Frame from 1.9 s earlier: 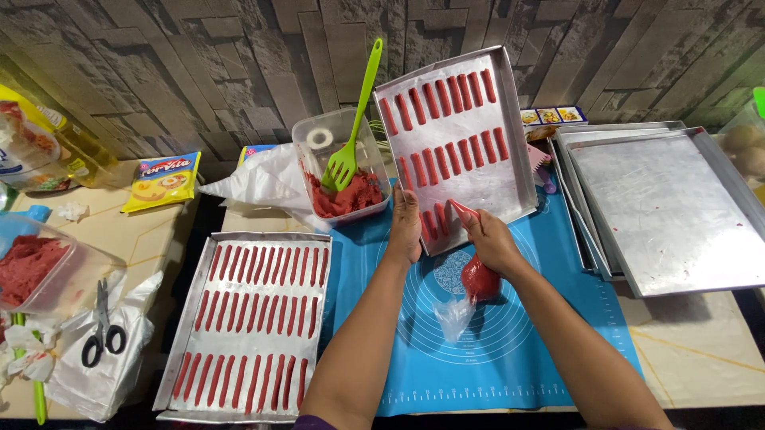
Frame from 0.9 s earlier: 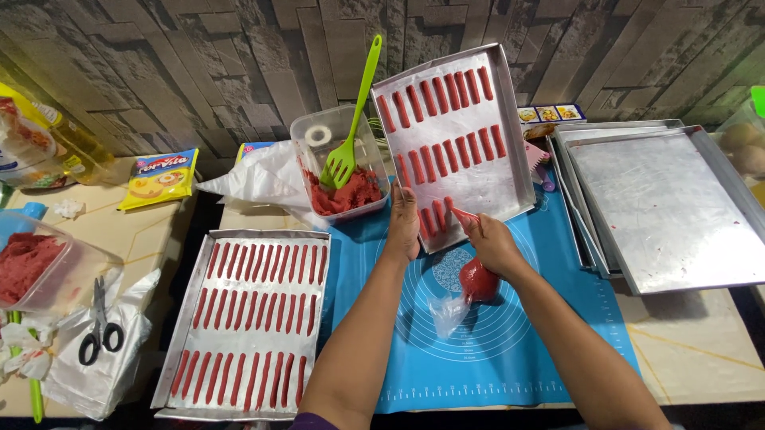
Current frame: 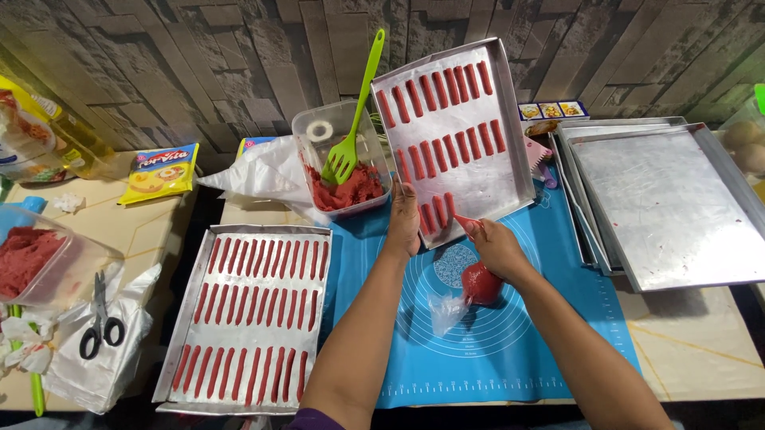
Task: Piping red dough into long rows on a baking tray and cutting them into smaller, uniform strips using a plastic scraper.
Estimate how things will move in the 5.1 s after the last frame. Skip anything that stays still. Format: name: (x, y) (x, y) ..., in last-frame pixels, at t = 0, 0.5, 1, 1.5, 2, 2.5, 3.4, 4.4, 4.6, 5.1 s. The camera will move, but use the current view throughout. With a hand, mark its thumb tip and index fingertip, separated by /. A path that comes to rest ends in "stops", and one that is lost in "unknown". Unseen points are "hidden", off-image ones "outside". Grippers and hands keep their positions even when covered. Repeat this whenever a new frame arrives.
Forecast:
right hand: (469, 222)/(470, 240) (468, 227)/(471, 242) (466, 232)/(473, 250) (470, 224)/(480, 236) (471, 204)/(476, 221) (465, 202)/(474, 220) (468, 211)/(477, 231) (475, 218)/(480, 242) stops

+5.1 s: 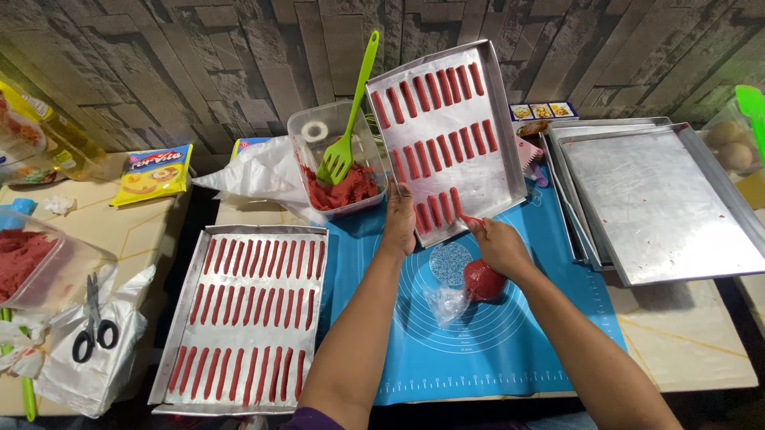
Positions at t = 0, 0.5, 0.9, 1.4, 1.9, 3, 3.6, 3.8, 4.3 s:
piping bag of red dough: (483, 275) (485, 277) (491, 279) (495, 258) (491, 255) (490, 257) (492, 262) stops
right hand: (473, 219)/(477, 240) (472, 224)/(478, 244) (472, 233)/(486, 241) (481, 203)/(483, 215) (477, 197)/(482, 213) (476, 200)/(482, 213) (477, 207)/(484, 217) (479, 210)/(483, 220) (480, 214)/(486, 231)

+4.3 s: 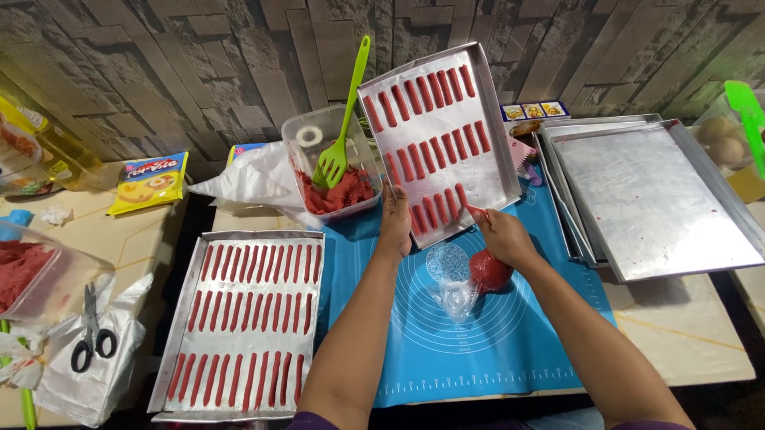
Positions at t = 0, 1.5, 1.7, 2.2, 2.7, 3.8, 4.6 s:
piping bag of red dough: (490, 266) (498, 271) (500, 269) (498, 271) (486, 253) (472, 272) (472, 274)
right hand: (475, 215)/(481, 231) (478, 233)/(491, 233) (492, 244)/(495, 222) (498, 256)/(490, 240) (485, 206)/(467, 201) (455, 246)/(455, 229) (467, 229)/(467, 242)

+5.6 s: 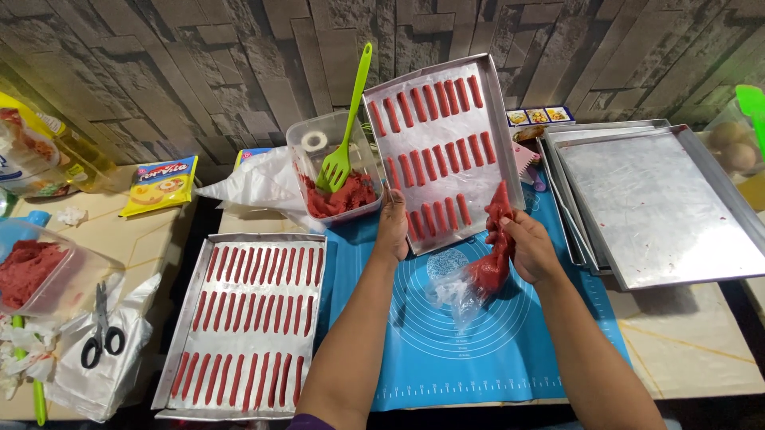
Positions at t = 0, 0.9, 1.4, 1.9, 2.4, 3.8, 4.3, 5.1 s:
left hand: (394, 194)/(398, 181) (391, 185)/(416, 199) (395, 192)/(399, 180) (393, 191)/(402, 181) (388, 185)/(412, 186) (397, 192)/(393, 177) stops
right hand: (503, 219)/(498, 218) (488, 225)/(487, 228) (501, 215)/(492, 228) (508, 213)/(492, 224) (509, 219)/(502, 216) (491, 201)/(478, 219) (489, 203)/(480, 220) (489, 207)/(481, 224)

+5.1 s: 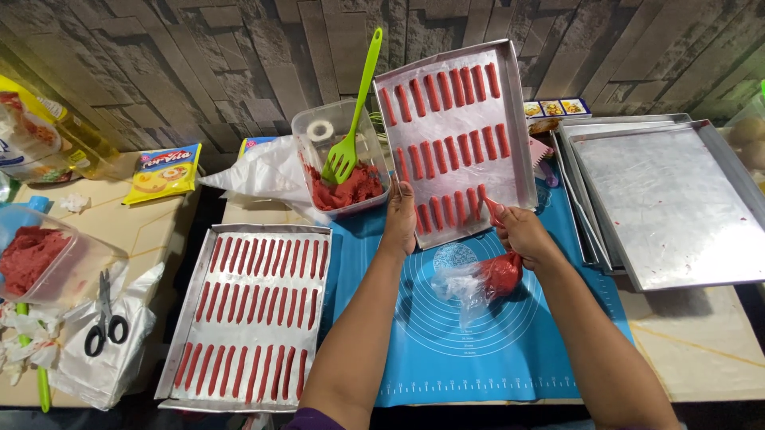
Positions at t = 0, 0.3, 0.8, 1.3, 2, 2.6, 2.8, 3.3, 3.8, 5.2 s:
piping bag of red dough: (502, 269) (503, 270) (504, 271) (504, 272) (508, 275) (511, 277) (507, 278) (507, 277) (513, 277) (519, 262)
right hand: (500, 202)/(491, 219) (500, 204)/(493, 222) (501, 209)/(495, 227) (503, 212)/(499, 231) (497, 228)/(501, 237) (508, 240)/(517, 228) (504, 231)/(510, 226) (494, 239)/(508, 233) (513, 234)/(507, 229) (507, 187)/(500, 204)

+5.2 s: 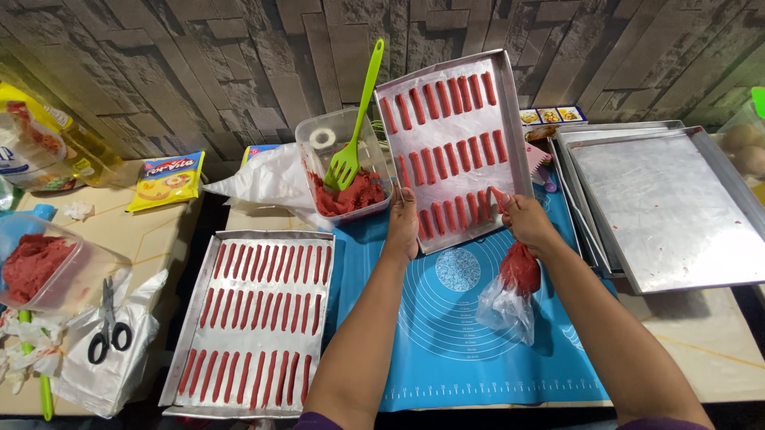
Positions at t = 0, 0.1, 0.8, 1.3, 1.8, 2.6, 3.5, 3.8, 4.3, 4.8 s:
right hand: (506, 191)/(500, 208) (505, 193)/(500, 210) (507, 205)/(502, 218) (508, 213)/(505, 227) (512, 221)/(508, 228) (506, 243)/(514, 247) (523, 224)/(518, 239) (517, 201)/(515, 222) stops

